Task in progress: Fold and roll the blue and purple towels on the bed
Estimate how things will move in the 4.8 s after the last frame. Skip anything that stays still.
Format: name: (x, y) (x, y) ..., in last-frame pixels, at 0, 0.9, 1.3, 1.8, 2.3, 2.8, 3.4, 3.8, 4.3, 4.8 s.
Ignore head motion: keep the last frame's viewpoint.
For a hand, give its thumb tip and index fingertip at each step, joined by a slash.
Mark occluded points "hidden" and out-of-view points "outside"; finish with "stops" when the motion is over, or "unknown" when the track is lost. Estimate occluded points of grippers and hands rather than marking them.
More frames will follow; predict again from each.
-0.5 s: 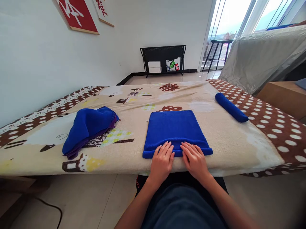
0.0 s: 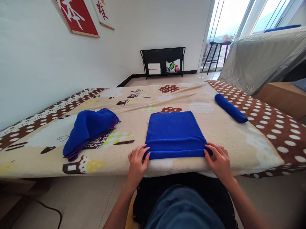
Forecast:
left hand: (149, 154)/(150, 149) (144, 159)/(149, 154) (144, 156)/(147, 151) (142, 156)/(146, 153) (149, 157)/(154, 149) (153, 159)/(159, 150) (166, 155)/(166, 145) (167, 158)/(173, 148) (160, 151)/(159, 142) (144, 163)/(152, 154)
right hand: (206, 151)/(205, 146) (211, 154)/(208, 150) (211, 153)/(208, 148) (211, 152)/(209, 149) (205, 151)/(201, 147) (204, 154)/(196, 146) (190, 151)/(189, 143) (189, 154)/(184, 147) (195, 148)/(194, 139) (210, 156)/(207, 147)

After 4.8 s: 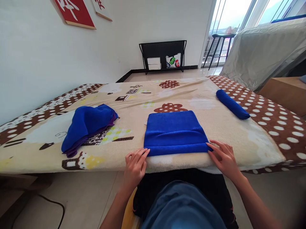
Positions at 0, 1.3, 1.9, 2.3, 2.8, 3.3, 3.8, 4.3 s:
left hand: (144, 159)/(151, 151) (144, 156)/(149, 151) (166, 154)/(169, 145) (156, 152)/(158, 145) (161, 147)/(159, 139) (173, 145)/(174, 138) (165, 143)/(164, 138) (156, 141)/(151, 134)
right hand: (211, 152)/(207, 144) (210, 150)/(206, 146) (187, 152)/(184, 142) (194, 147)/(192, 141) (189, 145)/(188, 138) (175, 144)/(171, 138) (190, 140)/(191, 134) (189, 135)/(193, 129)

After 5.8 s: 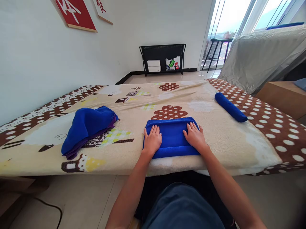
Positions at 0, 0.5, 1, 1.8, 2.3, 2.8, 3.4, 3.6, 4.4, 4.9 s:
left hand: (160, 134)/(160, 127) (168, 130)/(164, 123) (162, 127)/(155, 122) unknown
right hand: (185, 130)/(188, 124) (174, 129)/(176, 122) unknown

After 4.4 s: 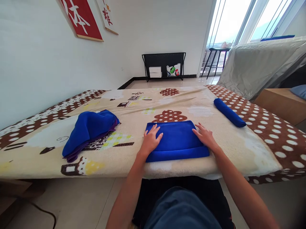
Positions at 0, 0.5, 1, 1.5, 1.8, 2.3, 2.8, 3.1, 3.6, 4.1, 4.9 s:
left hand: (162, 134)/(161, 128) (146, 163)/(153, 153) (146, 160)/(152, 152) (146, 161)/(151, 152) (146, 160)/(151, 151) (144, 159)/(146, 150) (145, 159)/(146, 152) (145, 158)/(146, 151) (144, 159)/(145, 154) (141, 154)/(144, 151) (150, 158)/(154, 147)
right hand: (194, 130)/(195, 125) (203, 158)/(196, 149) (202, 156)/(196, 146) (202, 156)/(197, 146) (202, 156)/(197, 145) (205, 156)/(200, 146) (205, 156)/(200, 146) (205, 155)/(200, 146) (205, 153)/(201, 145) (204, 149)/(201, 145) (195, 154)/(190, 145)

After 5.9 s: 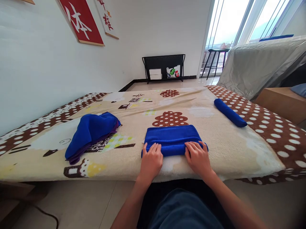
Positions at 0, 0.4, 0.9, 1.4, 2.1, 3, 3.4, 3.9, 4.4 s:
blue towel: (173, 141) (173, 140) (173, 140) (173, 141) (173, 141) (173, 142) (173, 139) (174, 148) (175, 147)
left hand: (161, 151)/(164, 145) (165, 146)/(163, 140) (171, 142)/(172, 135) (159, 135)/(155, 130) (157, 135)/(155, 130) (143, 162)/(148, 153) (143, 151)/(147, 146) (142, 157)/(146, 152) (170, 162)/(177, 149)
right hand: (186, 149)/(182, 144) (181, 141)/(181, 139) (173, 141)/(171, 136) (185, 133)/(188, 127) (189, 132)/(190, 127) (206, 155)/(200, 144) (204, 148)/(199, 142) (208, 151)/(204, 153) (185, 159)/(177, 147)

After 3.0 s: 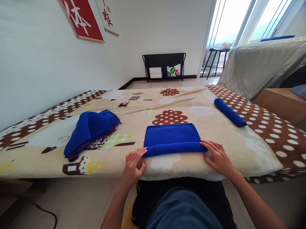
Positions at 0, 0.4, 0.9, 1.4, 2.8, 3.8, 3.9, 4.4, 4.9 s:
blue towel: (173, 141) (173, 138) (174, 147) (175, 146) (175, 150) (173, 145) stops
left hand: (143, 160)/(148, 151) (143, 150)/(147, 144) (142, 155)/(146, 150) (170, 160)/(177, 148) (144, 163)/(151, 154) (170, 152)/(169, 141) (167, 152)/(165, 141) (151, 153)/(152, 143) (147, 152)/(148, 143)
right hand: (205, 154)/(200, 143) (204, 147)/(199, 142) (208, 151)/(204, 152) (185, 158)/(177, 146) (208, 157)/(202, 150) (180, 150)/(175, 139) (182, 150)/(178, 139) (197, 147)/(194, 137) (198, 146)/(195, 138)

